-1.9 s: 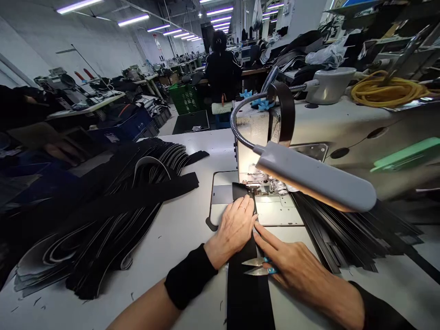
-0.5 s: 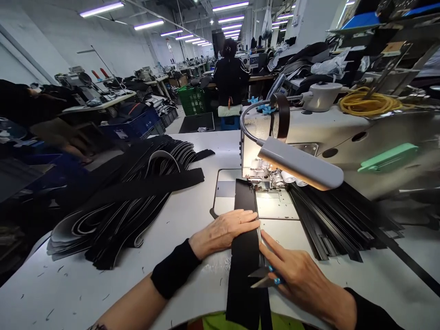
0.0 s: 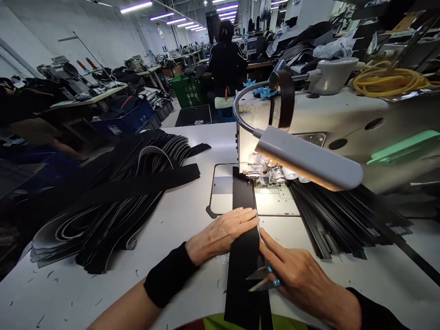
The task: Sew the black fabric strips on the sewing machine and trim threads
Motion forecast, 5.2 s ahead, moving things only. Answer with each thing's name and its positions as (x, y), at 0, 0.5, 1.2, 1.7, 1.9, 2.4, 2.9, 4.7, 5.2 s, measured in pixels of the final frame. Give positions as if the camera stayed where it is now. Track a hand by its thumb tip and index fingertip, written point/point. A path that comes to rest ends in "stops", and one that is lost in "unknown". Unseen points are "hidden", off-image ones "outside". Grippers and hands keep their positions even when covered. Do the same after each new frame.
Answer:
wide black fabric strip: (244, 244) (244, 231) (243, 199) (243, 186) (242, 185) (241, 178) (239, 166) hidden hidden
narrow black zipper tape: (261, 252) (262, 242) (254, 202) (253, 190) (253, 189) (253, 185) (237, 164) hidden hidden
left hand: (252, 232)/(260, 224) (252, 233)/(260, 222) (253, 237)/(261, 224) (252, 237)/(258, 215) (252, 235)/(256, 220) (252, 223)/(257, 211) (257, 212)/(254, 196) unknown
right hand: (280, 263)/(258, 242) (278, 261)/(258, 242) (279, 262)/(258, 244) (269, 256)/(259, 240) (265, 255)/(258, 240) (266, 257)/(258, 242) (267, 257)/(258, 242) outside unknown

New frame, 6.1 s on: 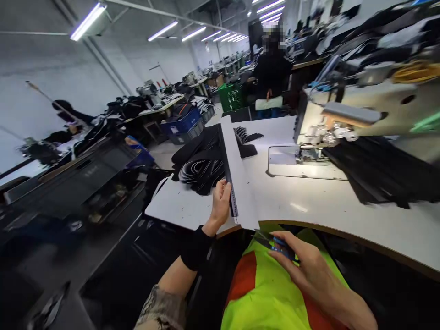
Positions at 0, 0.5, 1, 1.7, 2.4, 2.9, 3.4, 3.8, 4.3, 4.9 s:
blue-handled thread snips: (276, 245) (259, 231) (262, 237) (305, 196) hidden hidden (296, 207) (295, 206) (300, 219) (331, 222)
wide black fabric strip: (235, 172) (245, 183) (250, 187) (234, 187) (232, 212) (157, 287) hidden hidden hidden hidden
wide black fabric strip: (217, 154) (217, 154) (217, 154) (217, 154) (217, 154) (217, 154) (217, 154) (218, 153) (273, 204) (280, 201)
narrow black zipper tape: (228, 172) (237, 184) (242, 186) hidden hidden hidden hidden hidden hidden hidden
left hand: (230, 183)/(232, 182) (240, 192)/(240, 193) (245, 194)/(245, 195) (202, 235)/(216, 214) (192, 247)/(209, 233) (140, 251)/(139, 256) (185, 162)/(186, 155) (199, 154)/(198, 152) (287, 190)/(272, 176) (277, 170)/(277, 161)
right hand: (273, 249)/(270, 237) (261, 235)/(258, 229) (265, 241)/(262, 231) (300, 203)/(299, 196) unknown

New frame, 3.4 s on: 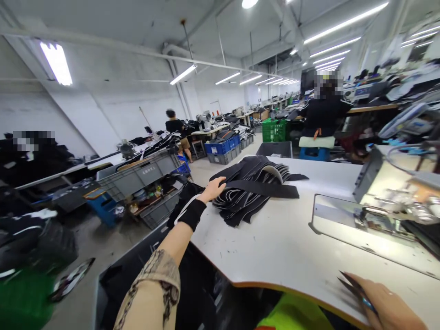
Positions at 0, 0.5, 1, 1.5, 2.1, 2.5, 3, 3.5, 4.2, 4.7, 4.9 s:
blue-handled thread snips: (357, 291) (357, 291) (364, 316) outside outside outside (364, 246) (365, 259) (375, 269) stops
wide black fabric strip: (253, 186) (258, 184) (322, 269) (330, 267) (335, 263) (335, 261) (336, 266) (320, 263) (342, 277) (347, 276) (346, 275)
narrow black zipper tape: hidden hidden hidden hidden outside outside (370, 293) (357, 278) (375, 283) stops
left hand: (224, 185)/(226, 179) (239, 182)/(238, 179) (345, 261)/(320, 231) (327, 224)/(327, 213) (327, 224)/(328, 212) (327, 225)/(328, 214) (327, 227)/(329, 215) (343, 227)/(333, 212) (364, 230)/(364, 225) (367, 230)/(369, 224) (369, 229)/(368, 223)
right hand: (363, 294)/(343, 278) (372, 294)/(349, 275) (335, 300)/(328, 303) outside/(404, 305) outside unknown

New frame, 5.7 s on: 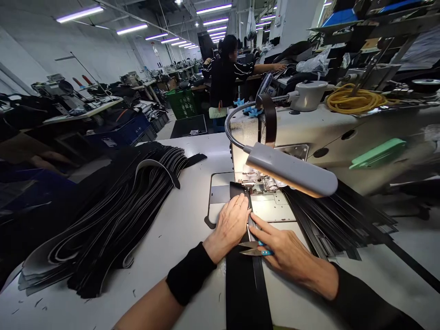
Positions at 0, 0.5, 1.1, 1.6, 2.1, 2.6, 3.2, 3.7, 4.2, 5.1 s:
blue-handled thread snips: (256, 249) (256, 247) (263, 261) (266, 280) (268, 281) (269, 284) (270, 284) (268, 276) (268, 279) (267, 280)
wide black fabric strip: (240, 258) (239, 257) (238, 259) (244, 256) (243, 251) (245, 225) (240, 200) (240, 197) (239, 190) (233, 175)
narrow black zipper tape: (258, 264) (258, 265) (262, 275) (263, 267) (262, 260) (256, 230) (250, 202) (250, 200) (249, 195) (232, 172)
left hand: (247, 209)/(247, 198) (247, 209)/(247, 199) (224, 234)/(237, 209) (250, 244)/(258, 233) (249, 243)/(258, 232) (252, 245)/(258, 235) (251, 248)/(258, 231) (248, 245)/(256, 232) (254, 235)/(254, 221) (252, 213)/(249, 201)
right hand: (266, 245)/(247, 229) (267, 244)/(247, 228) (275, 254)/(253, 239) (281, 269)/(255, 245) (281, 267)/(256, 245) (282, 268)/(256, 250) (279, 265)/(257, 250) (266, 258)/(255, 243) (270, 258)/(257, 249) (274, 257)/(258, 250)

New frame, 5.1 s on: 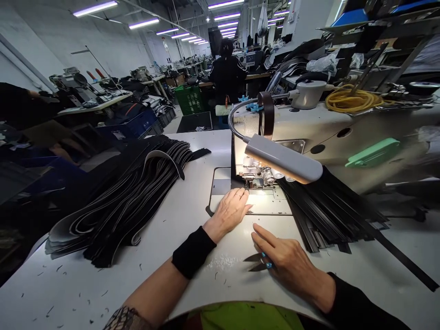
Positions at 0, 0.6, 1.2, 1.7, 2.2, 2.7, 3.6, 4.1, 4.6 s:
blue-handled thread snips: (260, 262) (259, 261) (260, 266) (247, 299) outside outside (260, 302) (245, 293) (228, 295)
wide black fabric strip: (235, 169) (234, 166) (232, 161) (225, 165) (206, 215) (192, 242) (163, 293) outside outside
narrow black zipper tape: (234, 166) (234, 164) (235, 161) (231, 164) (211, 214) (182, 244) (168, 301) outside outside
left hand: (250, 205)/(249, 193) (250, 204)/(248, 191) (240, 199)/(242, 191) (235, 210)/(232, 208) (211, 213)/(212, 207) (179, 223)/(183, 219) outside outside outside

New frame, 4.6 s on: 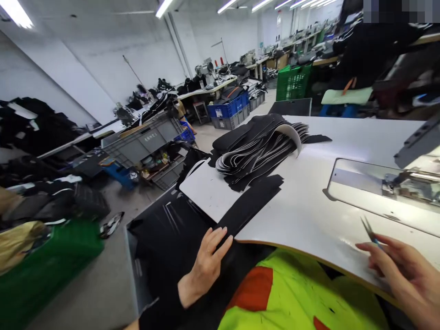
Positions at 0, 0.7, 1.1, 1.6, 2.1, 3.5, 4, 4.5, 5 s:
blue-handled thread snips: (393, 253) (365, 236) (359, 238) (363, 241) (408, 266) (402, 260) (402, 258) (401, 265) (400, 260)
wide black fabric strip: (230, 225) (258, 254) (256, 255) (265, 212) (358, 251) (381, 231) stops
narrow black zipper tape: (235, 230) (247, 246) (244, 248) (265, 212) (378, 257) (402, 238) stops
left hand: (216, 250)/(232, 237) (234, 278)/(245, 244) (234, 279)/(248, 243) (244, 244)/(261, 220) (347, 233)/(359, 235) (396, 203)/(401, 193) (396, 201)/(403, 192) (400, 205)/(405, 196) (400, 203)/(405, 194)

